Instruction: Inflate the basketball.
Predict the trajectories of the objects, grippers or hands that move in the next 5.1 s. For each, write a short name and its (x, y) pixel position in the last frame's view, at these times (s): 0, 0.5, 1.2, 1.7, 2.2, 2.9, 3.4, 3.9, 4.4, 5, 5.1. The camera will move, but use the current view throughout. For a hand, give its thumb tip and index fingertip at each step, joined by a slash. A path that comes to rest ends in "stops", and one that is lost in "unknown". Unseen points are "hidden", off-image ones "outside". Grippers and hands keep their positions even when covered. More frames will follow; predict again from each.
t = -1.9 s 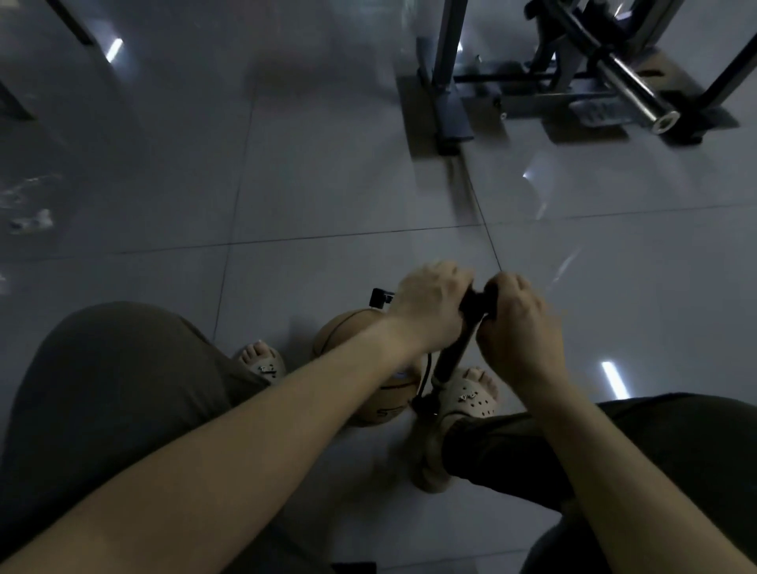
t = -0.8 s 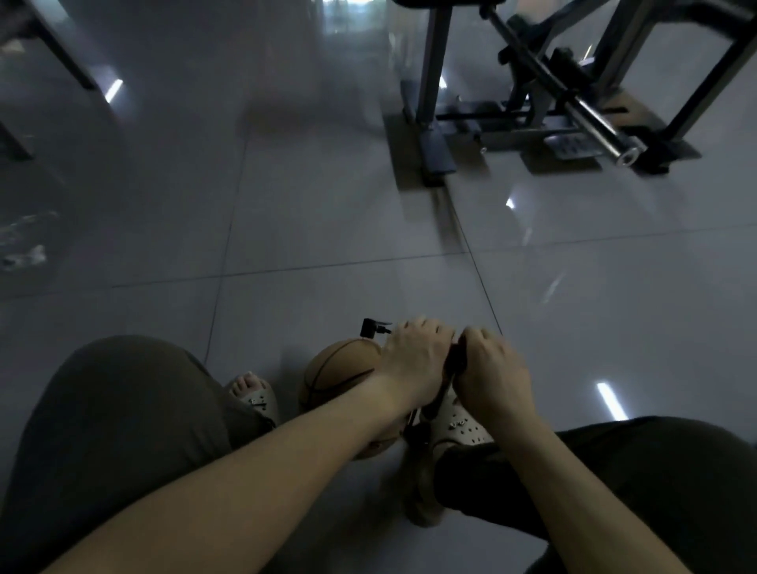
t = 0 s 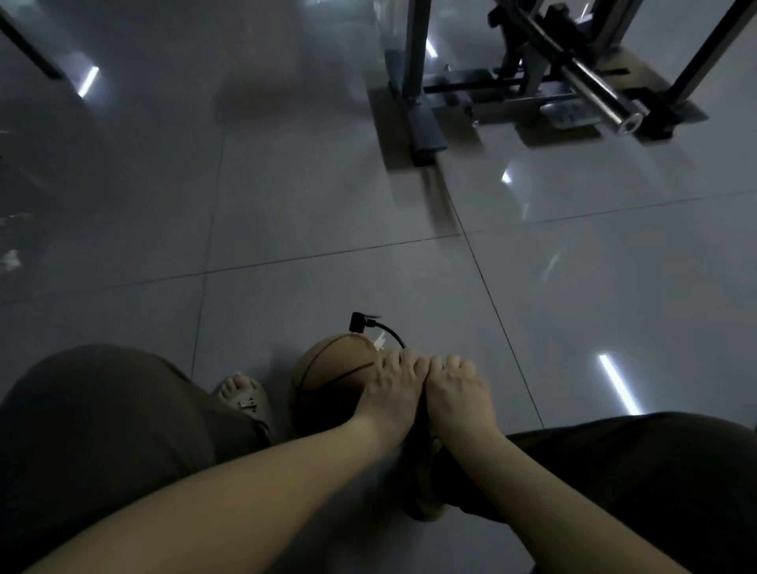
black hand air pump with hose: (423, 405) (452, 362) (425, 410) (445, 367) (431, 403) (452, 365) (422, 405) (440, 369) (437, 398) (444, 367) (449, 357)
left hand: (410, 389)/(415, 374) (450, 320)/(450, 309) (413, 387)/(418, 377) (444, 320)/(444, 306) (415, 380)/(422, 368) (447, 334)/(451, 316) (410, 382)/(417, 372) (430, 327)/(438, 312) (428, 380)/(431, 368) (442, 335)/(445, 323) (446, 322)/(446, 309)
right hand: (431, 382)/(431, 376) (481, 332)/(477, 313) (436, 382)/(434, 381) (471, 325)/(473, 326) (439, 377)/(436, 375) (467, 338)/(473, 332) (432, 383)/(433, 378) (459, 346)/(458, 340) (450, 372)/(445, 366) (463, 341)/(466, 335) (474, 329)/(478, 321)

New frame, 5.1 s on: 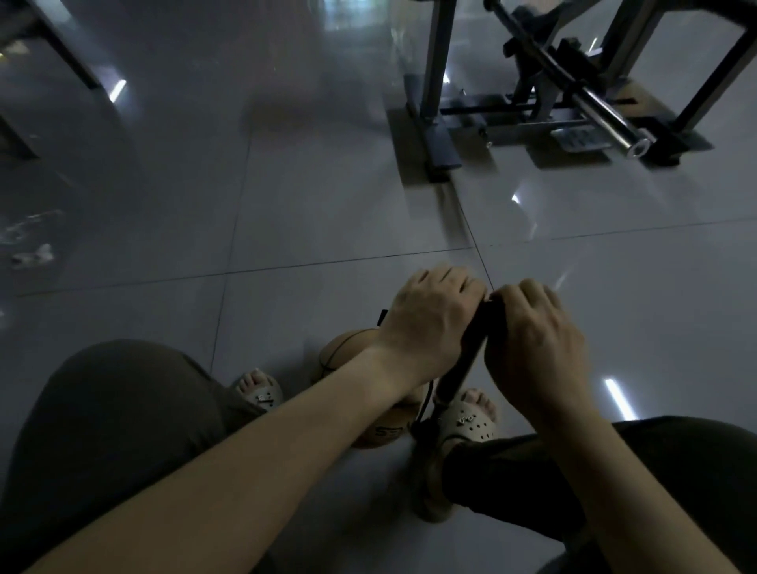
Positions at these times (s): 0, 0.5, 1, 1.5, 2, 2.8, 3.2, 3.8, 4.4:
black hand air pump with hose: (471, 346) (445, 390) (456, 381) (460, 370) (442, 399) (453, 384) (445, 400) (457, 363) (444, 400)
left hand: (470, 312)/(469, 302) (430, 367)/(435, 361) (449, 361)/(448, 359) (451, 345)/(451, 343) (433, 379)/(437, 376) (442, 359)/(446, 354) (434, 386)/(440, 381) (452, 336)/(449, 333) (432, 387)/(436, 380)
right hand: (494, 321)/(498, 314) (457, 370)/(456, 370) (468, 375)/(463, 365) (475, 352)/(472, 356) (450, 385)/(449, 377) (461, 370)/(461, 368) (447, 389)/(448, 380) (475, 354)/(474, 342) (446, 392)/(448, 381)

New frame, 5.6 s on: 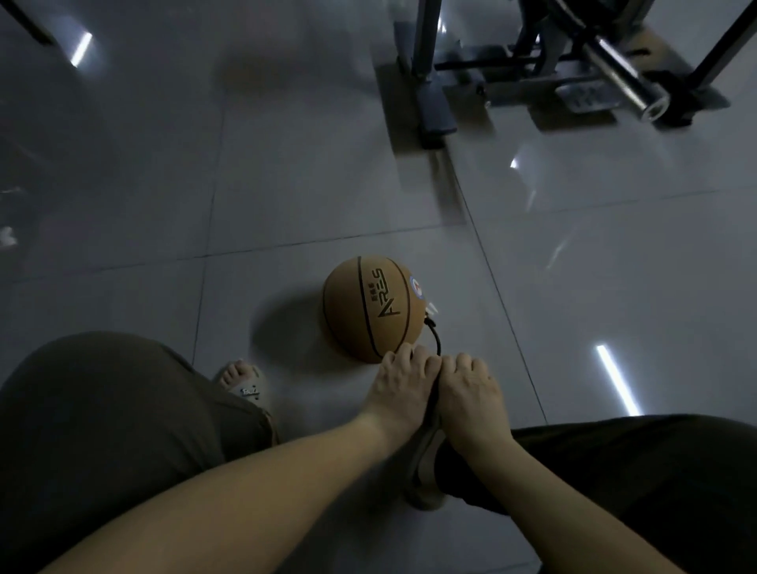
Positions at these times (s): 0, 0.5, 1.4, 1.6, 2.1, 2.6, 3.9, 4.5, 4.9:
black hand air pump with hose: (434, 393) (460, 368) (440, 396) (454, 375) (443, 378) (440, 390) (418, 385) (429, 392) (431, 384)
left hand: (425, 382)/(430, 370) (459, 319)/(459, 312) (430, 378)/(435, 368) (459, 343)/(458, 335) (435, 349)/(438, 345) (432, 370)/(435, 365) (417, 354)/(427, 331) (424, 335)/(436, 321) (415, 291)/(436, 304)
right hand: (442, 384)/(440, 376) (478, 328)/(491, 319) (441, 393)/(443, 377) (476, 353)/(482, 355) (453, 363)/(457, 360) (443, 373)/(445, 367) (422, 378)/(431, 324) (430, 352)/(441, 296) (430, 330)/(431, 277)

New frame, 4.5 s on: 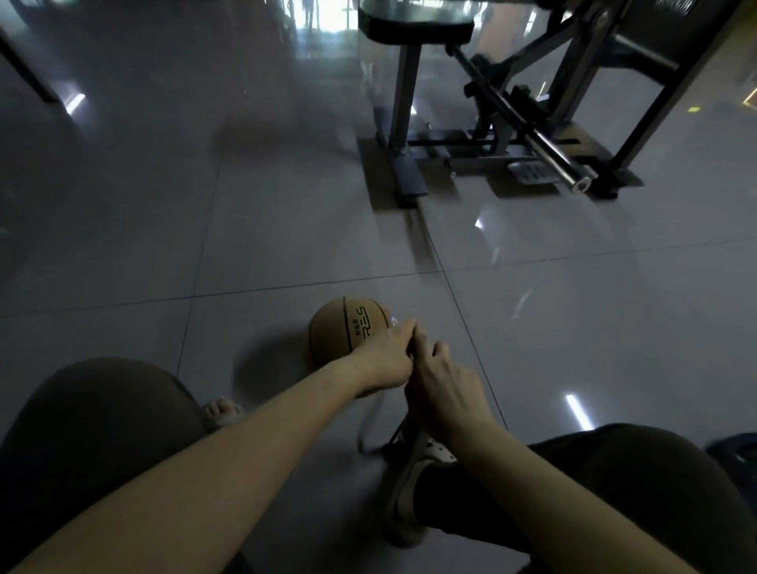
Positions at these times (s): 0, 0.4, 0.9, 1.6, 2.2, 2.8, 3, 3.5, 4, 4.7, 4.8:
black hand air pump with hose: (410, 408) (413, 395) (400, 398) (425, 399) (409, 383) (413, 398) (426, 378) (407, 406) (400, 406) (405, 387) (403, 389)
left hand: (405, 358)/(415, 346) (398, 317)/(416, 327) (395, 354)/(411, 352) (405, 321)/(419, 323) (397, 342)/(410, 344) (403, 362)/(416, 357) (417, 314)/(422, 312) (409, 360)/(410, 361) (393, 363)/(401, 365) (373, 349)/(352, 293) (374, 350)/(355, 293)
right hand: (411, 372)/(419, 323) (411, 347)/(412, 303) (403, 368)/(403, 335) (422, 344)/(415, 310) (400, 352)/(402, 315) (412, 369)/(403, 335) (422, 321)/(416, 293) (411, 392)/(411, 361) (400, 391)/(397, 355) (404, 354)/(402, 329) (401, 357)/(399, 332)

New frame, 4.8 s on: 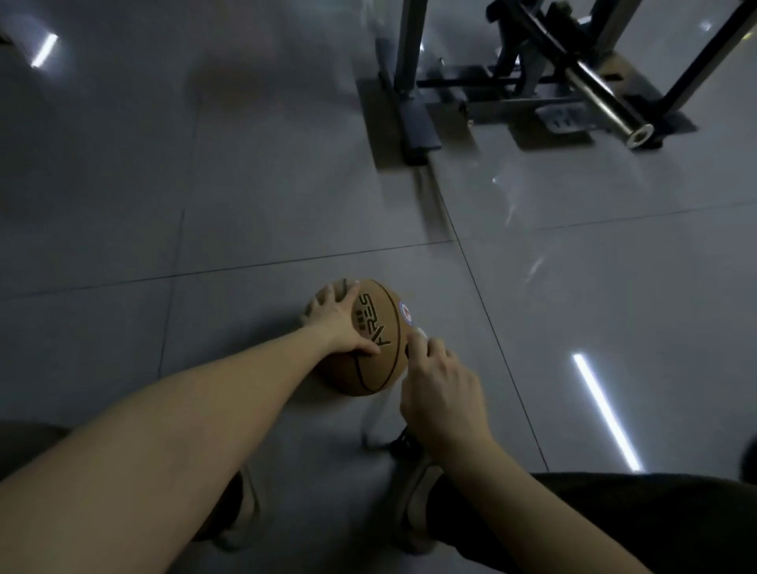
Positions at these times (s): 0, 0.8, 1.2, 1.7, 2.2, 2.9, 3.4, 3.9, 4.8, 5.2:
brown basketball: (356, 337) (333, 394) (337, 397) (330, 403) (333, 394) (329, 406) (331, 401) (334, 398) (332, 401) (329, 406)
black hand air pump with hose: (415, 414) (414, 427) (420, 431) (449, 430) (419, 430) (440, 425) (417, 428) (413, 435) (419, 439) (412, 444)
left hand: (379, 351)/(355, 279) (352, 392)/(304, 334) (363, 392)/(305, 338) (363, 401)/(299, 345) (361, 388)/(302, 332) (358, 408)/(295, 345) (361, 401)/(302, 337) (363, 397)/(304, 335) (369, 405)/(303, 353) (366, 409)/(303, 357)
right hand: (412, 373)/(410, 341) (405, 401)/(404, 375) (410, 390)/(406, 361) (437, 344)/(434, 306) (410, 394)/(404, 358) (431, 357)/(431, 328) (409, 383)/(405, 350) (406, 414)/(398, 373) (412, 422)/(406, 393) (403, 417)/(400, 396)

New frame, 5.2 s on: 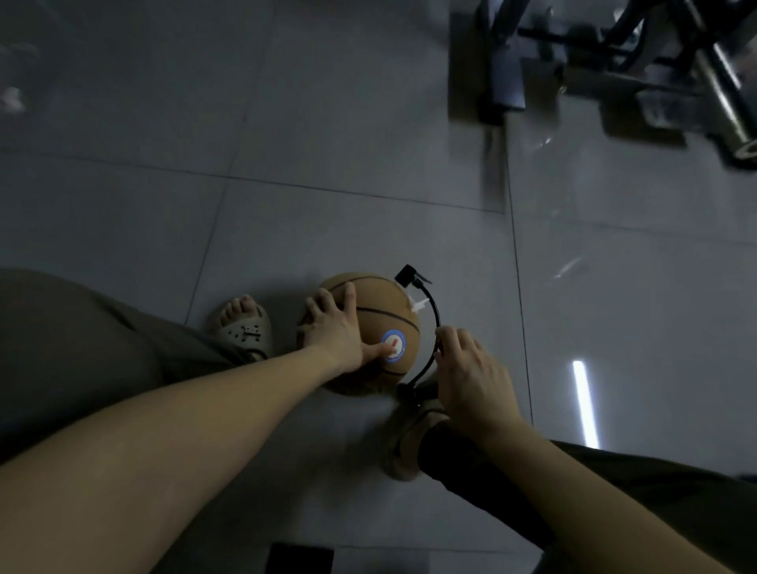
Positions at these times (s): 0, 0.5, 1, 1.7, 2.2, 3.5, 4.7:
black hand air pump with hose: (438, 383) (474, 393) (438, 376) (494, 384) (447, 378) stops
left hand: (396, 344)/(346, 282) (391, 351)/(342, 289) (392, 351)/(341, 290) (399, 355)/(354, 290) (394, 355)/(348, 291) (373, 354)/(348, 277) (374, 363)/(350, 284)
right hand: (435, 358)/(436, 339) (494, 345)/(499, 327) (439, 364)/(440, 344) (507, 322)/(517, 305) (449, 356)/(449, 341) (444, 371)/(444, 341) (452, 356)/(452, 343)

